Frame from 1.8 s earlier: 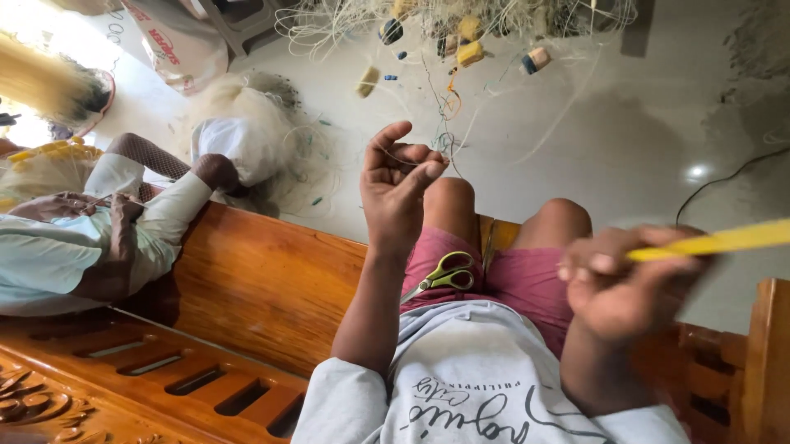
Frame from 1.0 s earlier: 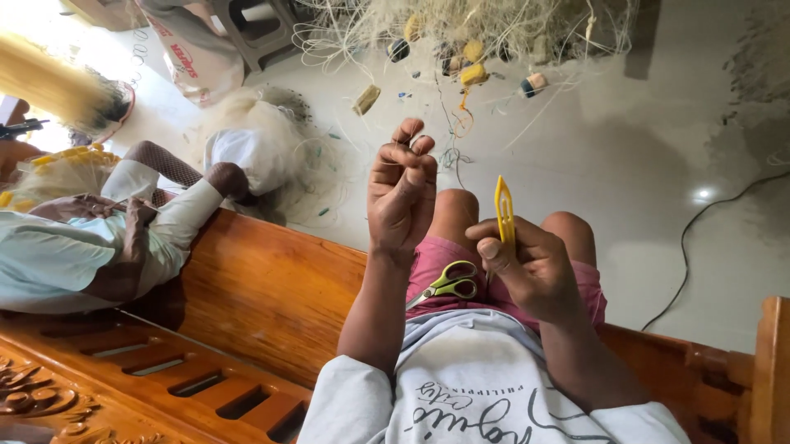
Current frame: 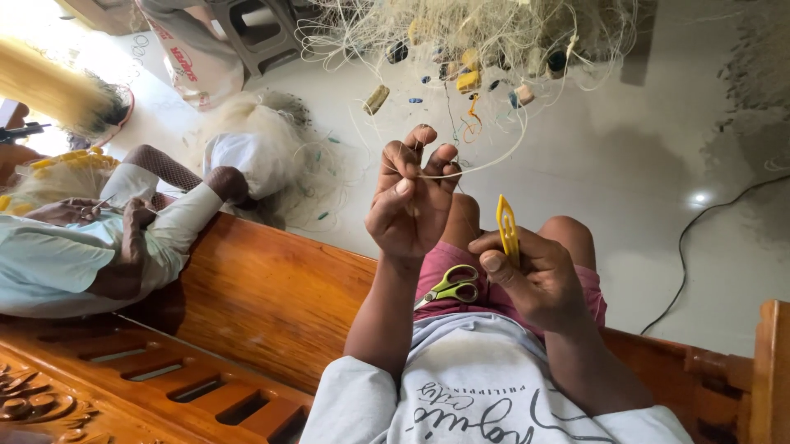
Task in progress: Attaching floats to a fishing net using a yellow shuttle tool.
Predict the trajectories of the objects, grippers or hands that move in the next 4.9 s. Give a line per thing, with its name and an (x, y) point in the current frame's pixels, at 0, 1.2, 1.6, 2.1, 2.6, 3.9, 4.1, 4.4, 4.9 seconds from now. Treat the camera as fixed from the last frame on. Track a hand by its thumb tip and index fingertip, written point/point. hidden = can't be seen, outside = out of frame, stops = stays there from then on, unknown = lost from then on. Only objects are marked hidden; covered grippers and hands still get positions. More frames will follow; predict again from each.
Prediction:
yellow netting shuttle: (507, 232) (677, 245) (523, 214) (495, 202) (596, 308) (480, 307) (472, 310) (476, 310) (485, 315)
clear nylon net line: (451, 175) (455, 198) (452, 205) (448, 201) (462, 185) (462, 211) (464, 214) (465, 213) (461, 199)
left hand: (410, 186)/(408, 175) (438, 220)/(426, 199) (443, 220)/(420, 202) (444, 210)/(430, 201) (454, 194)/(440, 193) (431, 217)/(423, 211) (433, 220)/(428, 214) (434, 217)/(428, 213) (456, 225)/(427, 211)
right hand: (488, 256)/(472, 252) (696, 244)/(688, 224) (532, 233)/(532, 224) (495, 213)/(498, 186) (582, 295)/(582, 303) (465, 296)/(446, 289) (459, 301)/(440, 294) (463, 305)/(444, 298) (457, 313)/(439, 293)

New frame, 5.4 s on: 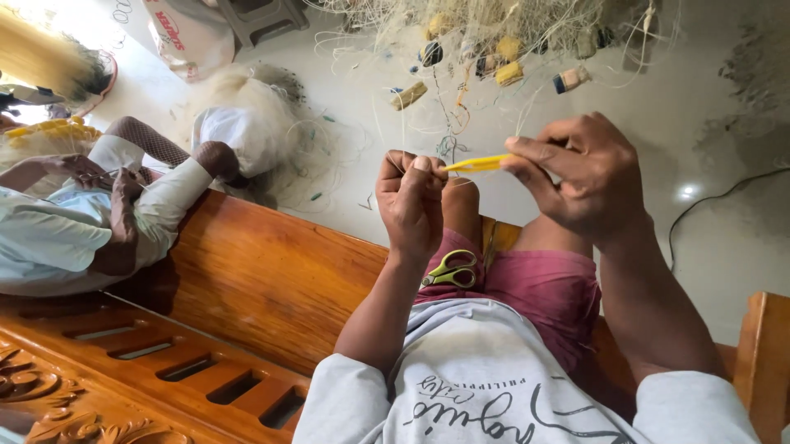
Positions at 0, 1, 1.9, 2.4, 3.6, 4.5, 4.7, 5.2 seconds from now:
yellow netting shuttle: (486, 163) (742, 187) (488, 205) (479, 190) (677, 251) (531, 89) (566, 109) (566, 140)
clear nylon net line: (442, 170) (449, 158) (455, 174) (454, 172) (454, 154) (456, 154) (440, 157) (443, 165)
left hand: (425, 162)/(416, 174) (438, 152)/(433, 161) (437, 162)/(425, 161) (436, 174)/(426, 170) (458, 157)/(435, 131) (441, 177)/(423, 173) (425, 169)/(403, 168) (436, 177)/(414, 178)
right hand: (509, 163)/(511, 144) (695, 215)/(665, 189) (506, 216)/(478, 218) (494, 199)/(489, 192) (642, 233)/(630, 215) (513, 94)/(476, 99) (517, 109)/(507, 113) (538, 133)/(530, 137)

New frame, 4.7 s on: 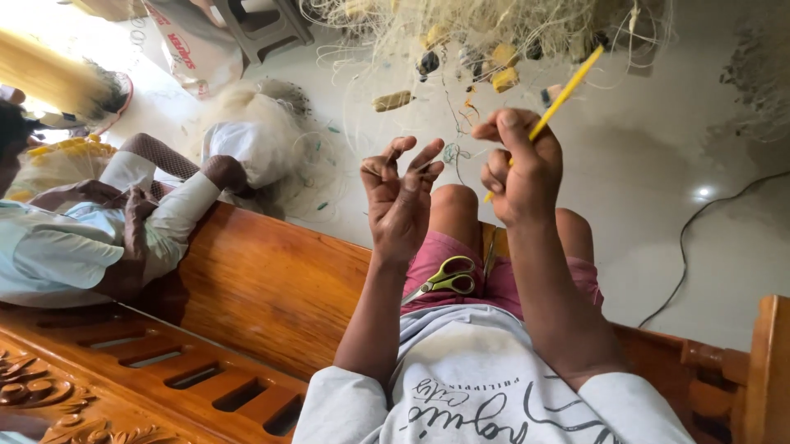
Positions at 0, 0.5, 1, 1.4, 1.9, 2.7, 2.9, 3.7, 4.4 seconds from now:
yellow netting shuttle: (551, 113) (555, 144) (534, 251) (500, 201) (470, 173) (459, 165) (471, 163) (607, 238) (497, 203)
clear nylon net line: (428, 164) (433, 171) (443, 179) (431, 178) (431, 175) (426, 180) (443, 181) (434, 196) (435, 185)
left hand: (414, 175)/(393, 175) (427, 184)/(405, 184) (440, 191)/(422, 191) (429, 188)/(414, 188) (429, 187)/(414, 185) (439, 186)/(412, 187) (461, 192)/(443, 196) (438, 208)/(417, 202) (427, 193)/(405, 190)
right hand: (503, 115)/(494, 119) (527, 138)/(519, 142) (543, 259)/(501, 267) (507, 214)/(499, 218) (487, 180)/(479, 173) (456, 187)/(468, 139) (461, 167)/(465, 141) (692, 251)/(663, 245) (499, 202)/(468, 176)

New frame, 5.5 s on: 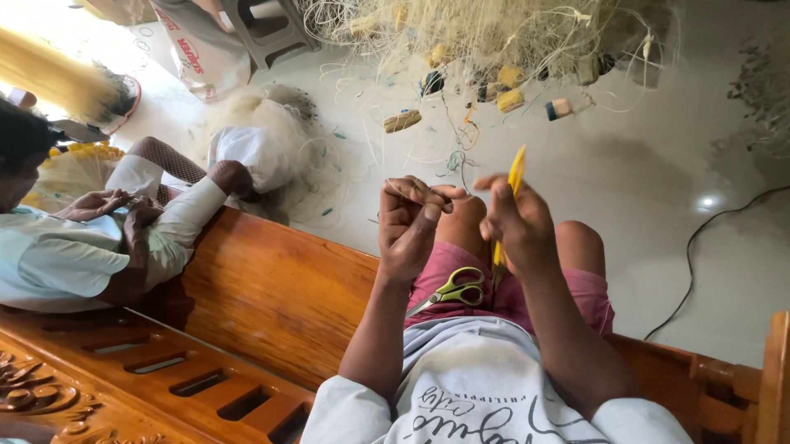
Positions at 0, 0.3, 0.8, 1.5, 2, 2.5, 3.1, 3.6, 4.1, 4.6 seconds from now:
yellow netting shuttle: (510, 203) (547, 268) (503, 248) (483, 211) (604, 322) (490, 276) (491, 289) (505, 295) (514, 304) (503, 207)
clear nylon net line: (451, 200) (450, 201) (464, 206) (460, 205) (469, 203) (466, 209) (469, 218) (475, 224) (481, 215) (459, 193)
left hand: (434, 207)/(416, 199) (454, 214)/(431, 205) (468, 229)/(438, 211) (462, 207)/(443, 203) (462, 210)/(445, 207) (452, 215)/(440, 213) (465, 225)/(439, 219) (473, 228)/(454, 215) (478, 230)/(470, 213) (448, 180)/(445, 190)
right hand: (498, 183)/(480, 187) (528, 276)/(507, 295) (510, 263)/(488, 258) (493, 218)/(483, 205) (518, 251)/(522, 231) (479, 274)/(468, 263) (474, 280)/(462, 271) (474, 282)/(464, 280) (491, 318)/(479, 278) (527, 213)/(527, 195)

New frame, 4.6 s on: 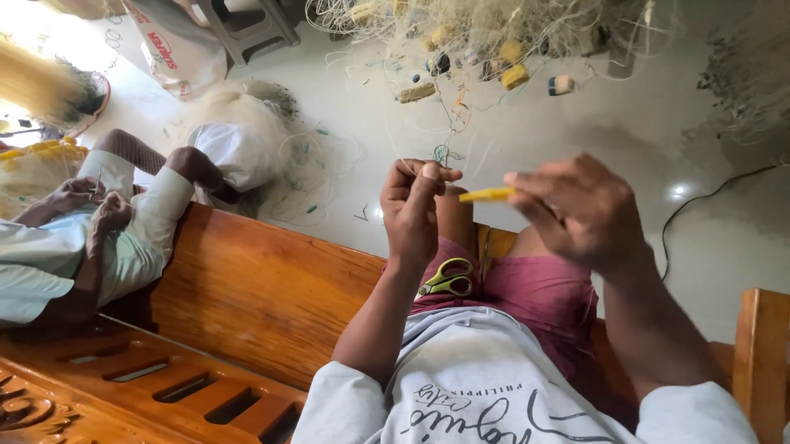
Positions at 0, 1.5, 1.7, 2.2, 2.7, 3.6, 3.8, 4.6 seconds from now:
yellow netting shuttle: (491, 195) (514, 302) (503, 302) (523, 400) (523, 159) (711, 334) (539, 312) (506, 193)
clear nylon net line: (447, 181) (465, 189) (470, 190) (461, 193) (441, 179) (467, 192) (469, 187) (450, 183)
left hand: (436, 169)/(432, 180) (478, 188)/(457, 197) (477, 193)/(459, 199) (450, 197)/(442, 191) (419, 166)/(424, 172) (454, 177)/(459, 187) (479, 183)/(458, 196) (433, 164)/(439, 177)
right hand: (514, 200)/(515, 182) (518, 318)/(509, 308) (507, 316)/(495, 305) (552, 404)/(518, 386) (502, 160)/(494, 157) (641, 330)/(641, 317) (529, 326)/(525, 330) (540, 189)/(534, 175)

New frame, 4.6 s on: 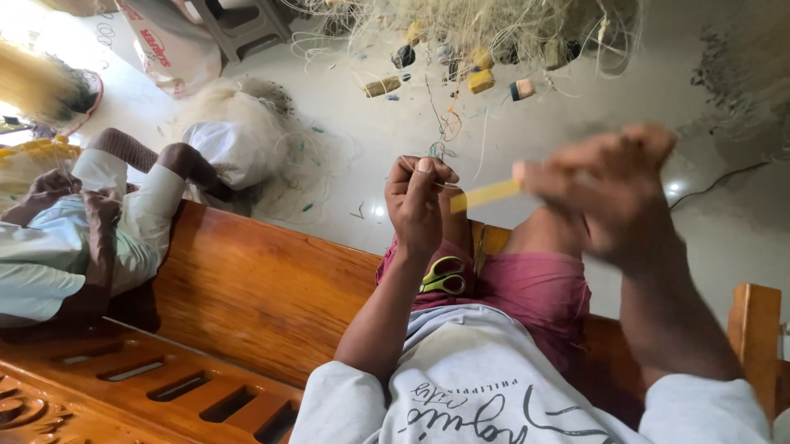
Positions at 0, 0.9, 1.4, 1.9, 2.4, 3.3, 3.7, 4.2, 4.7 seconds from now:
yellow netting shuttle: (496, 192) (648, 249) (639, 320) (566, 229) (541, 255) (412, 184) (402, 176) (402, 176) (409, 177)
green-handled scissors: (439, 279) (439, 279) (439, 279) (439, 279) (439, 279) (439, 279) (431, 282) (479, 250) (471, 204)
clear nylon net line: (442, 181) (455, 171) (462, 180) (446, 186) (419, 169) (411, 163) (404, 163) (407, 166) (429, 167)
left hand: (425, 163)/(430, 176) (449, 164)/(454, 174) (473, 180)/(455, 187) (432, 180)/(424, 182) (442, 170)/(422, 177) (381, 163)/(407, 167) (384, 162)/(399, 166) (386, 168)/(401, 172) (403, 173)/(418, 175)
right hand: (530, 188)/(524, 174) (615, 251)/(578, 230) (623, 327)/(600, 303) (565, 247)/(548, 234) (534, 273)/(524, 275) (480, 260)/(507, 236) (455, 280)/(444, 266) (490, 259)/(483, 236) (469, 224)/(483, 186)

